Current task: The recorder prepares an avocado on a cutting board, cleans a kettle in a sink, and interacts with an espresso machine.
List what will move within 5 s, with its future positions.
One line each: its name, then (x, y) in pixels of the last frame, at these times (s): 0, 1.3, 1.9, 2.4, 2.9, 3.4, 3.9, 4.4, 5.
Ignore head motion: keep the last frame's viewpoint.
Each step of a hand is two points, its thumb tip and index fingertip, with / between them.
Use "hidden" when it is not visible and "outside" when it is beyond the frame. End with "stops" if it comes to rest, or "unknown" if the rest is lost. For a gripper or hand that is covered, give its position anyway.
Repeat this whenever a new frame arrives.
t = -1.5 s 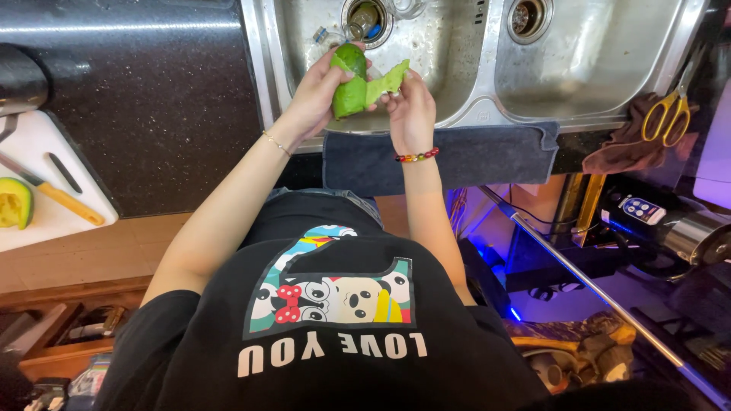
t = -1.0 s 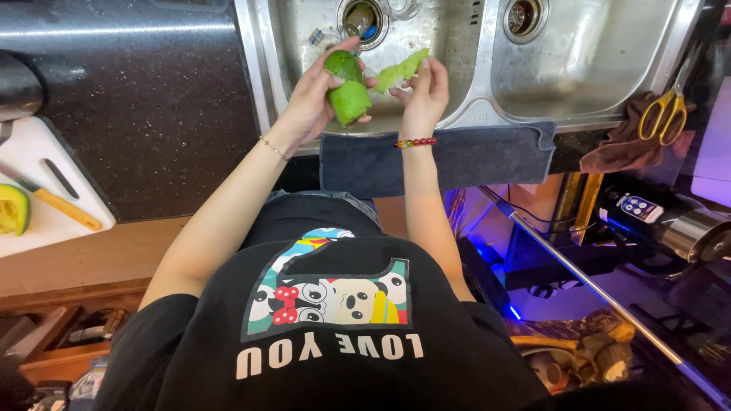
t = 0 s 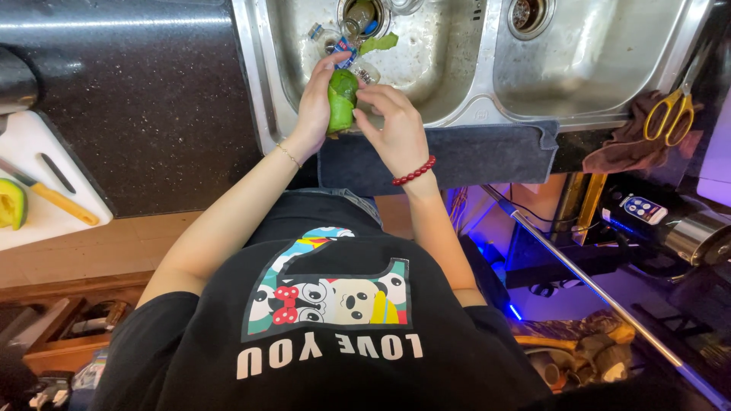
peeled green avocado half: (340, 100) (331, 110) (330, 107) (325, 99) (318, 77) (305, 90) (289, 104) (243, 136) (93, 174)
left hand: (328, 65)/(349, 53) (348, 121)/(361, 98) (343, 90)/(361, 78) (343, 100)/(356, 77) (325, 51)/(337, 40) (297, 62)/(314, 48) (274, 75)/(290, 60) (218, 105)/(235, 95) (65, 163)/(80, 123)
right hand: (358, 113)/(360, 93) (408, 65)/(410, 62) (353, 94)/(353, 81) (402, 50)/(409, 46) unknown

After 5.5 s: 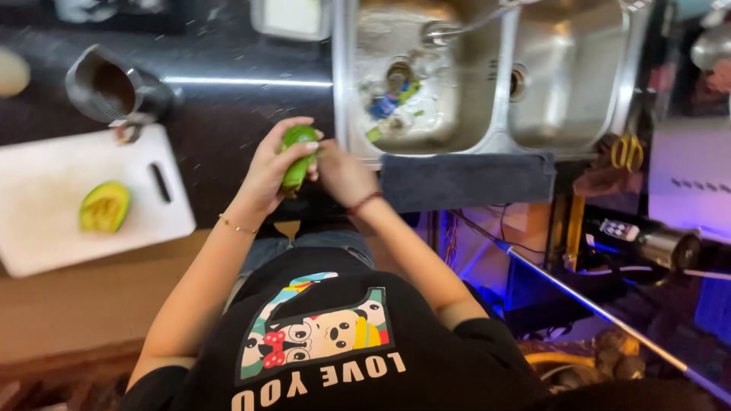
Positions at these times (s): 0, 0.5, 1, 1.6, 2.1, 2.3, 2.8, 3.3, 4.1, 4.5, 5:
peeled green avocado half: (297, 158) (372, 128) (433, 112) (423, 125) (428, 131) (423, 138) (433, 124) (438, 117) stops
yellow-handled knife: (316, 114) (444, 55) (514, 29) (452, 131) (452, 131) (447, 127) (455, 117) (444, 126) (457, 102) (446, 122) (444, 118)
left hand: (309, 146)/(310, 123) (388, 121)/(383, 103) (442, 122)/(452, 95) (426, 119)/(438, 111) (434, 142)/(447, 117) (431, 147)/(443, 122) (447, 137)/(443, 115) (441, 132)/(448, 103) (444, 132)/(450, 100) (442, 137)/(452, 94) (448, 139)/(445, 98)
right hand: (320, 162)/(321, 146) (452, 56)/(459, 43) (513, 27)/(519, 29) (462, 141)/(477, 106) (466, 141)/(468, 113) (465, 137)/(461, 117) (470, 124)/(454, 113) (453, 136)/(471, 101) (468, 121)/(464, 105) (455, 136)/(473, 97) (460, 132)/(458, 107)

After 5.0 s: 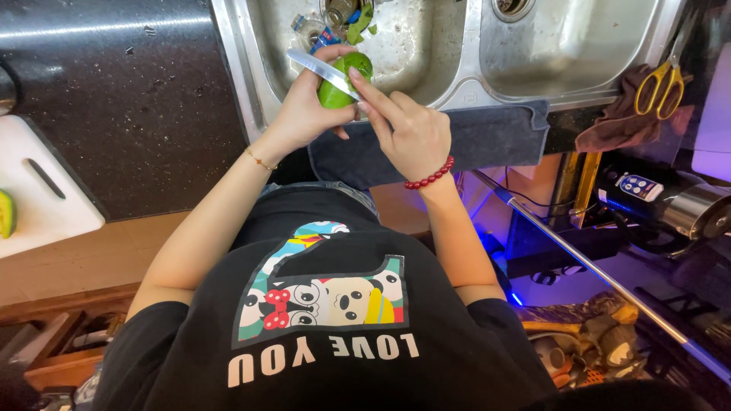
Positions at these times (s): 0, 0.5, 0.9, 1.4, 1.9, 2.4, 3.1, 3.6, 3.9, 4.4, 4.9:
peeled green avocado half: (344, 81) (344, 69) (333, 91) (316, 108) (313, 120) (339, 81) (334, 92) (343, 88) (335, 90) (339, 78) (337, 82)
yellow-handled knife: (344, 85) (361, 66) (355, 92) (345, 128) (340, 120) (373, 80) (350, 80) (353, 65) (366, 79) (343, 77) (346, 74)
left hand: (358, 112)/(352, 51) (355, 95)/(353, 41) (348, 111)/(345, 67) (312, 128)/(338, 95) (307, 145)/(348, 117) (359, 95)/(360, 85) (331, 63)/(352, 82) (336, 57)/(361, 73) (335, 56)/(349, 92) (315, 40)/(349, 58) (319, 42)/(358, 69)
right hand: (364, 106)/(351, 72) (383, 92)/(370, 67) (407, 80)/(413, 42) (358, 140)/(359, 89) (362, 133)/(350, 104) (388, 97)/(371, 77) (365, 112)/(368, 70) (374, 108)/(367, 76) (383, 102)/(365, 76) (356, 106)/(372, 63) (359, 103)/(367, 63)

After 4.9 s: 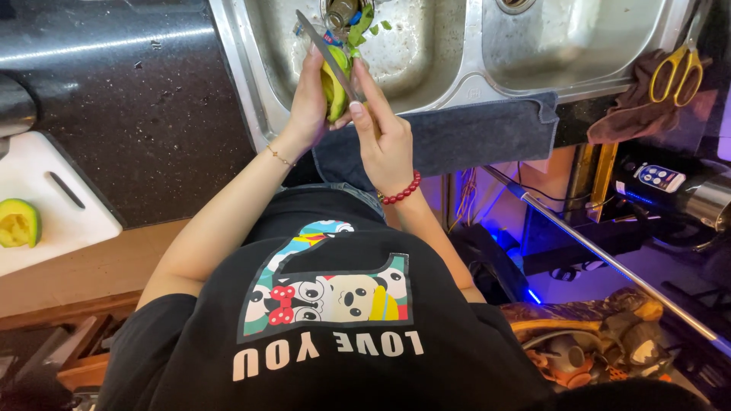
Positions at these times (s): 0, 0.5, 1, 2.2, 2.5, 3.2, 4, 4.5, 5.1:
peeled green avocado half: (335, 83) (342, 83) (343, 78) (335, 84) (327, 89) (129, 135) outside stops
yellow-handled knife: (340, 75) (363, 69) (372, 65) (354, 67) (384, 69) (234, 92) (26, 224) stops
left hand: (314, 45)/(355, 69) (329, 50)/(352, 67) (339, 59)/(349, 44) (324, 49)/(355, 55) (319, 49)/(348, 80) (139, 130)/(104, 99) outside (332, 12)/(323, 24) outside
right hand: (355, 103)/(361, 63) (377, 93)/(364, 64) (386, 87)/(375, 66) (372, 95)/(369, 69) (397, 82)/(379, 66) (258, 116)/(256, 73) (200, 109)/(205, 80) outside outside

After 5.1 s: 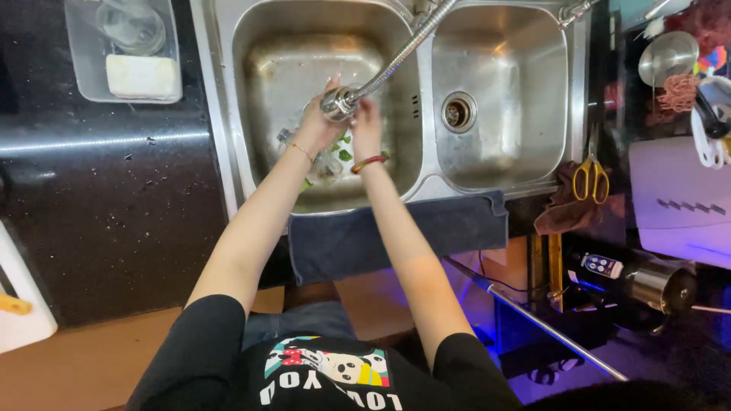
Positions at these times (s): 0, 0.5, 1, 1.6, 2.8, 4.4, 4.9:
left hand: (336, 86)/(341, 93) (300, 94)/(299, 99) (304, 102)/(308, 98) (298, 92)/(310, 86) (350, 273)/(374, 249) outside unknown
right hand: (365, 102)/(365, 92) (301, 89)/(298, 89) (330, 115)/(326, 100) (423, 48)/(413, 45) (425, 209)/(460, 206) outside unknown

